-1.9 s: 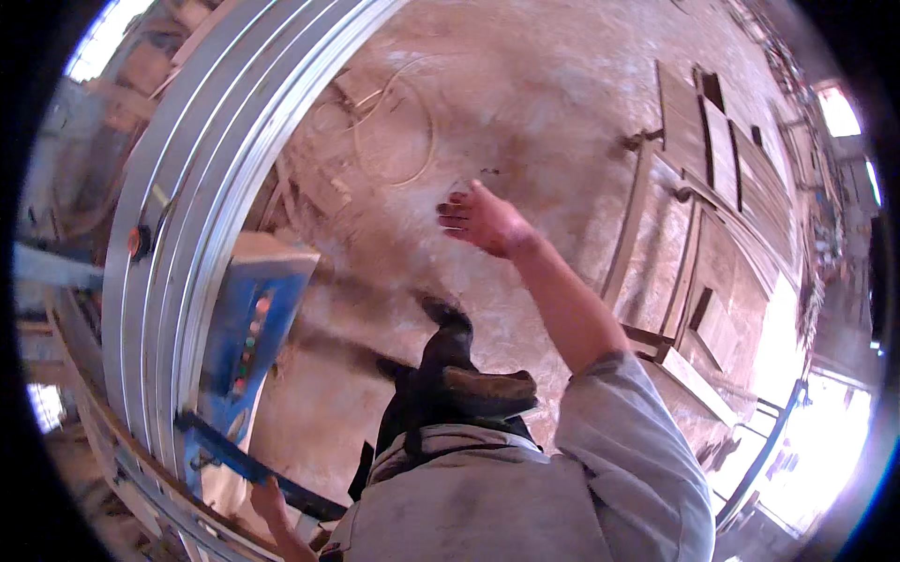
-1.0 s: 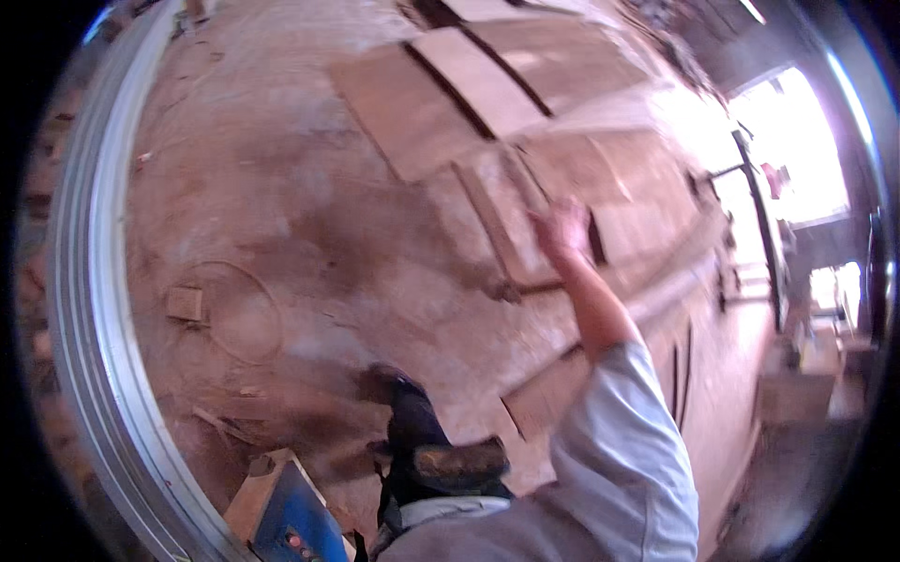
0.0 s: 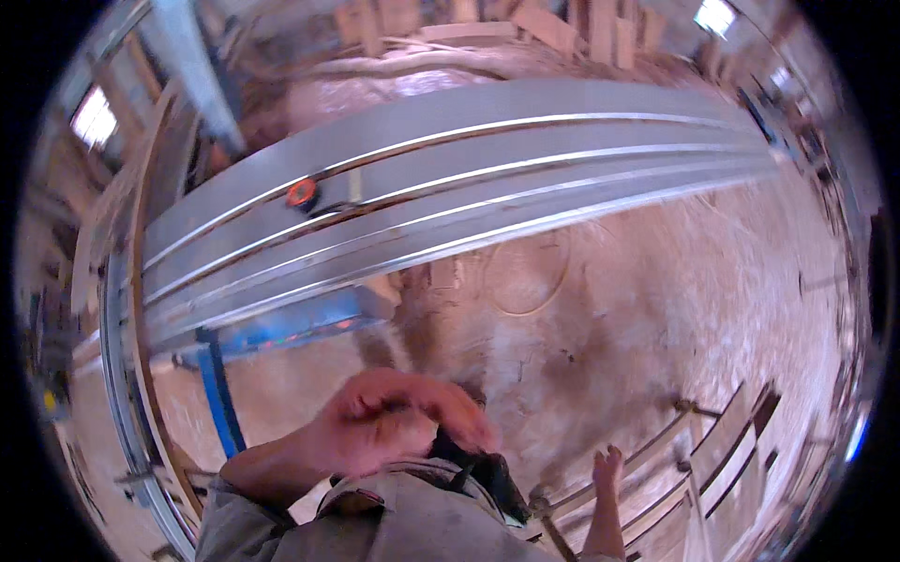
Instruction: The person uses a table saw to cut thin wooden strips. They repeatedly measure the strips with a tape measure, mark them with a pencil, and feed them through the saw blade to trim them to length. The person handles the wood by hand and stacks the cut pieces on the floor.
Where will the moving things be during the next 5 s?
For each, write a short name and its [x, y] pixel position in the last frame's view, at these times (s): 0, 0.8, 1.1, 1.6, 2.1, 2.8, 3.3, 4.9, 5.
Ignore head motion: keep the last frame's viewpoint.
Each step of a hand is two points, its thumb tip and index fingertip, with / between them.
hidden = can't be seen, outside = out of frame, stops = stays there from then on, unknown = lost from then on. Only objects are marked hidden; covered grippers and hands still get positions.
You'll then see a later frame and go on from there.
long wooden strip: [136, 281] [136, 281] [136, 281] [136, 281] [136, 281] [136, 281] [136, 281] [119, 297] [95, 299]
sliding saw table with fence: [260, 246] [260, 246] [260, 246] [267, 247] [260, 240] [263, 245] [203, 266] stops
left hand: [422, 436]/[480, 426] [236, 385]/[231, 368] [251, 403]/[255, 402] [239, 420]/[243, 421] [231, 424]/[238, 433] [236, 433]/[241, 446] [231, 446]/[224, 443] [227, 548]/[232, 546] [204, 516]/[205, 513]
right hand: [595, 455]/[604, 449] [567, 236]/[551, 246] [548, 233]/[530, 238] [502, 227]/[488, 229] [475, 232]/[458, 232] [468, 270]/[453, 270] [283, 273]/[271, 256] [292, 316]/[272, 271] [295, 316]/[276, 272]

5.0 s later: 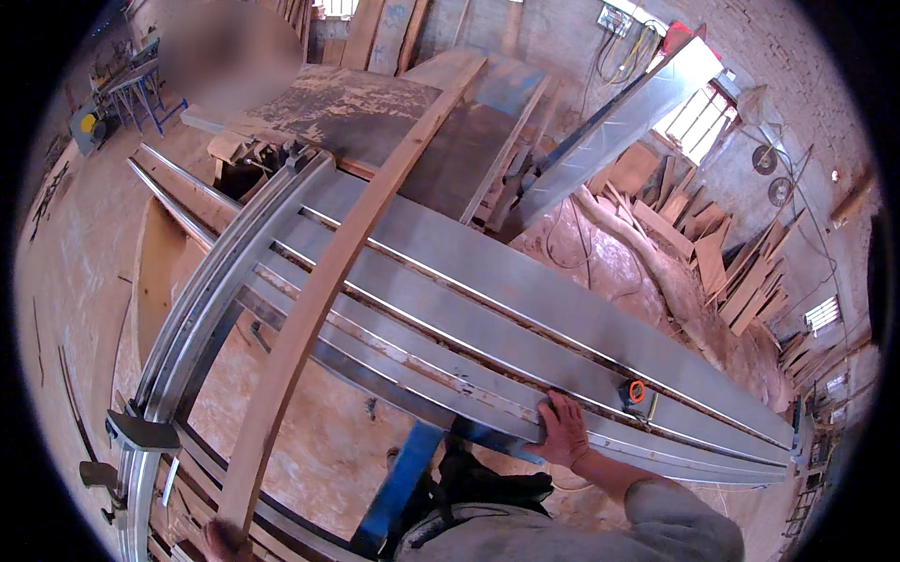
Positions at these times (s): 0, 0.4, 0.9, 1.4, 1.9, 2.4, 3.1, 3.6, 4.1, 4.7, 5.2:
long wooden strip: [342, 256] [370, 235] [347, 262] [361, 235] [318, 225] [294, 246] [285, 249] [297, 235] [305, 219] [285, 248] [288, 251]
sliding saw table with fence: [450, 316] [463, 325] [466, 325] [467, 323] [436, 315] [419, 315] [434, 314] [429, 309] [441, 304] [405, 309] [398, 305]
left hand: [229, 530]/[228, 522] [302, 395]/[284, 374] [307, 372]/[278, 346] [308, 364]/[282, 355] [277, 323]/[253, 309] [254, 335]/[231, 318] [236, 341]/[223, 328] [260, 305]/[220, 270] [262, 302]/[229, 271] [271, 296]/[233, 266] [273, 290]/[236, 264]
right hand: [527, 450]/[543, 408] [531, 450]/[545, 408] [541, 452]/[554, 410] [534, 452]/[550, 409] [544, 444]/[562, 400] [534, 440]/[554, 397] [546, 443]/[566, 399] [547, 454]/[562, 408] [548, 450]/[562, 406] [530, 435]/[551, 393] [546, 429]/[566, 397]

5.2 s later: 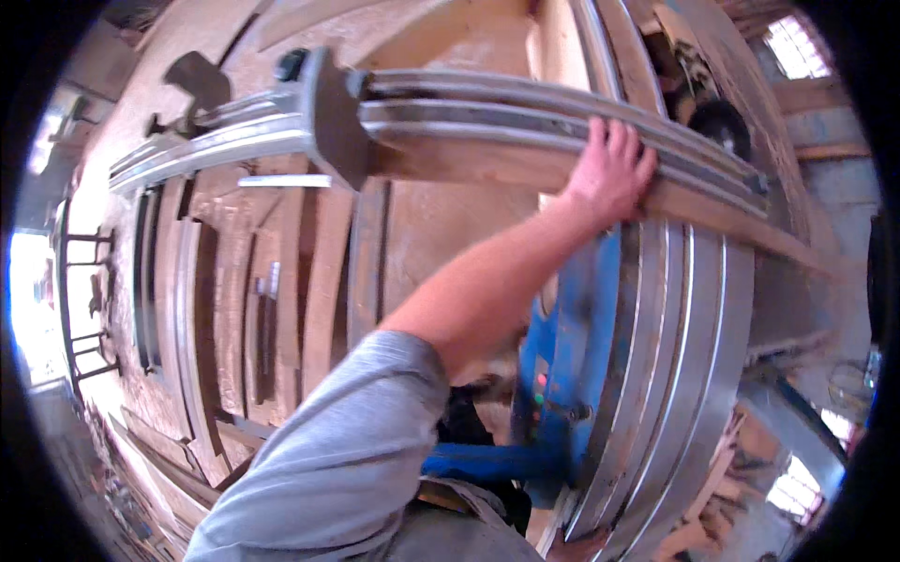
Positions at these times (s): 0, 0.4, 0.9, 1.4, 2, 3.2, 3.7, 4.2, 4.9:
long wooden strip: [675, 201] [648, 170] [615, 138] [644, 132] hidden [676, 219] stops
short wooden strip: [326, 281] [326, 281] [326, 281] [326, 281] [326, 281] [326, 281] [326, 281] [326, 281] [321, 330]
sliding saw table with fence: [675, 372] [662, 414] [656, 437] [640, 450] [630, 497] [665, 441] [656, 458] [658, 439] [679, 408]
left hand: [634, 206]/[646, 144] [626, 201]/[638, 132] [607, 158]/[629, 109] [594, 137]/[622, 109] [418, 487]/[421, 464] [168, 515]/[161, 499] [175, 474]/[165, 447] [410, 407]/[399, 379] [309, 408]/[319, 387]
right hand: [570, 523]/[604, 527] [552, 531]/[601, 528] [553, 528]/[600, 528] [553, 526]/[597, 525] [570, 514]/[611, 513] [613, 502]/[643, 498] [589, 512]/[623, 509] [569, 522]/[610, 514] [610, 521]/[633, 505]

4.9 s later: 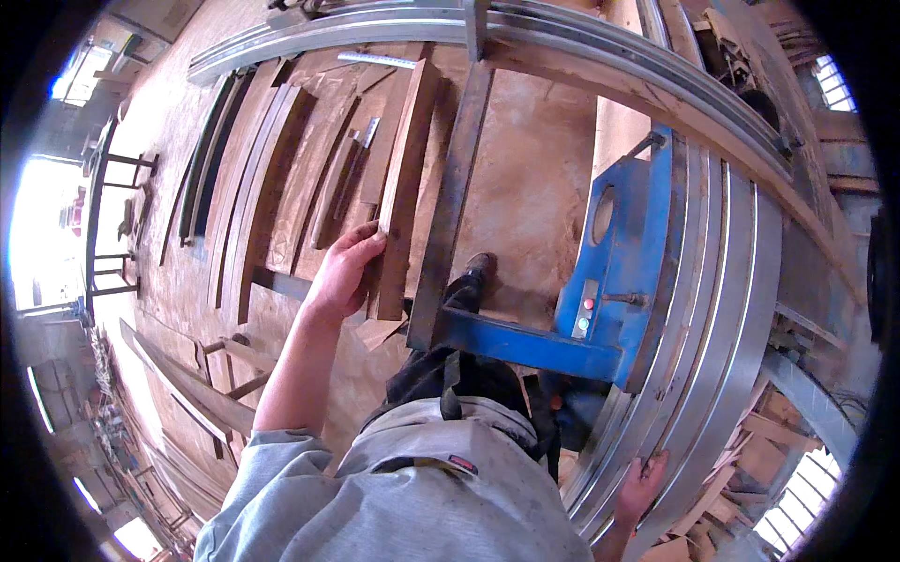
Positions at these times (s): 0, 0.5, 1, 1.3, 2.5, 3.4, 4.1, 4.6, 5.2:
short wooden strip: [402, 185] [396, 191] [367, 187] [333, 194] [198, 351] [217, 446] [218, 458] [212, 466] hidden
sliding saw table with fence: [717, 330] [725, 320] [717, 317] [723, 312] [698, 380] stops
left hand: [381, 235]/[393, 225] [382, 237]/[401, 229] [354, 238]/[375, 234] [327, 230]/[347, 223] [209, 380]/[227, 376] [244, 465]/[244, 464] [237, 464]/[237, 471] [216, 476]/[211, 478] [231, 421]/[217, 408]
right hand: [637, 465]/[661, 451] [657, 449]/[683, 436] [660, 444]/[686, 429] [669, 436]/[692, 420] [550, 312]/[564, 288] [568, 313]/[568, 286] [469, 422]/[489, 389] [523, 423]/[532, 416] [440, 412]/[451, 397]

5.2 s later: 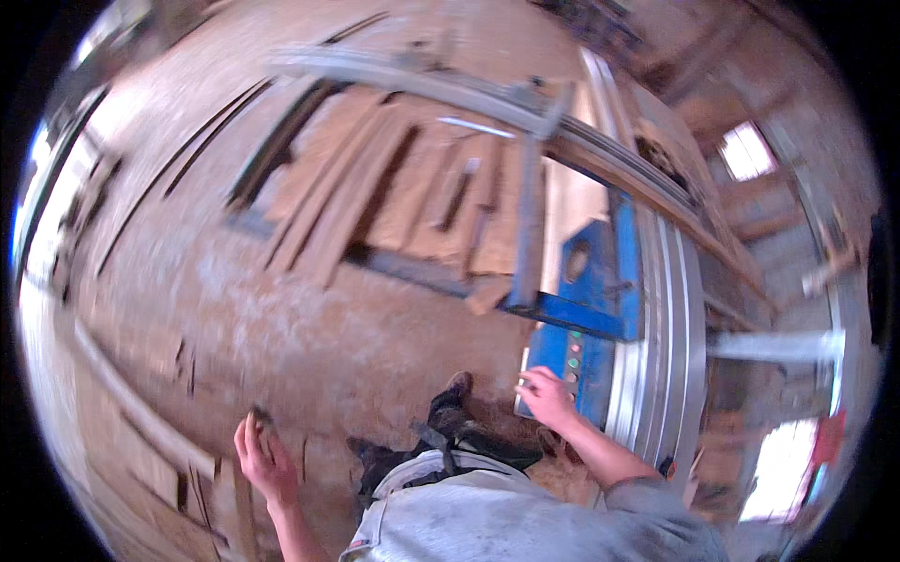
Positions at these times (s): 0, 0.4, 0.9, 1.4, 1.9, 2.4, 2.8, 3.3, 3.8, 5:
long wooden strip: [661, 204] [661, 204] [661, 204] [677, 220] [679, 222] [675, 224] [677, 228] [676, 222] stops
sliding saw table with fence: [672, 351] [672, 351] [672, 351] [657, 341] [656, 334] [646, 343] [646, 346] [648, 338] stops
left hand: [268, 435]/[251, 416] [465, 290]/[470, 256] [607, 214]/[614, 173] [620, 200]/[624, 163] [618, 192]/[621, 159] [613, 193]/[622, 160] [615, 192]/[626, 160] [610, 190]/[620, 157] stops
right hand: [520, 391]/[524, 379] [620, 359]/[625, 349] [643, 385]/[652, 378] [649, 286]/[658, 281] [661, 231]/[669, 240] [657, 215]/[661, 226] [645, 219]/[660, 224] [653, 212]/[660, 229] stops

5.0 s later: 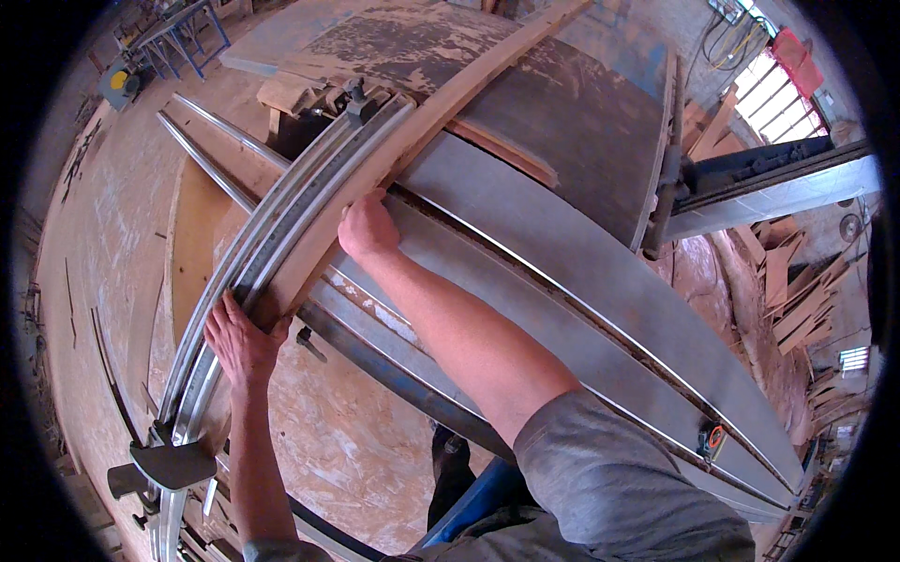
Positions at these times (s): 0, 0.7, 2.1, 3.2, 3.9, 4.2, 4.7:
long wooden strip: [387, 157] [401, 152] [483, 30] [488, 42] [566, 166] [544, 218] [544, 218]
cut wooden piece: hidden hidden [327, 229] [336, 258] [323, 253] [343, 280] [608, 406]
sliding saw table with fence: [555, 309] [569, 317] [525, 313] [463, 286] [567, 362] [554, 333] [554, 333]
left hand: [277, 323]/[221, 289] [285, 313]/[229, 278] [283, 320]/[226, 286] [285, 345]/[228, 298] [257, 348]/[248, 305] [305, 393]/[289, 340] [533, 490]/[553, 446]
right hand: [347, 210]/[386, 195] [358, 203]/[386, 187] [558, 112]/[556, 99] [465, 71]/[440, 71] [555, 329]/[536, 317] [589, 435]/[591, 405] [695, 450]/[709, 426]

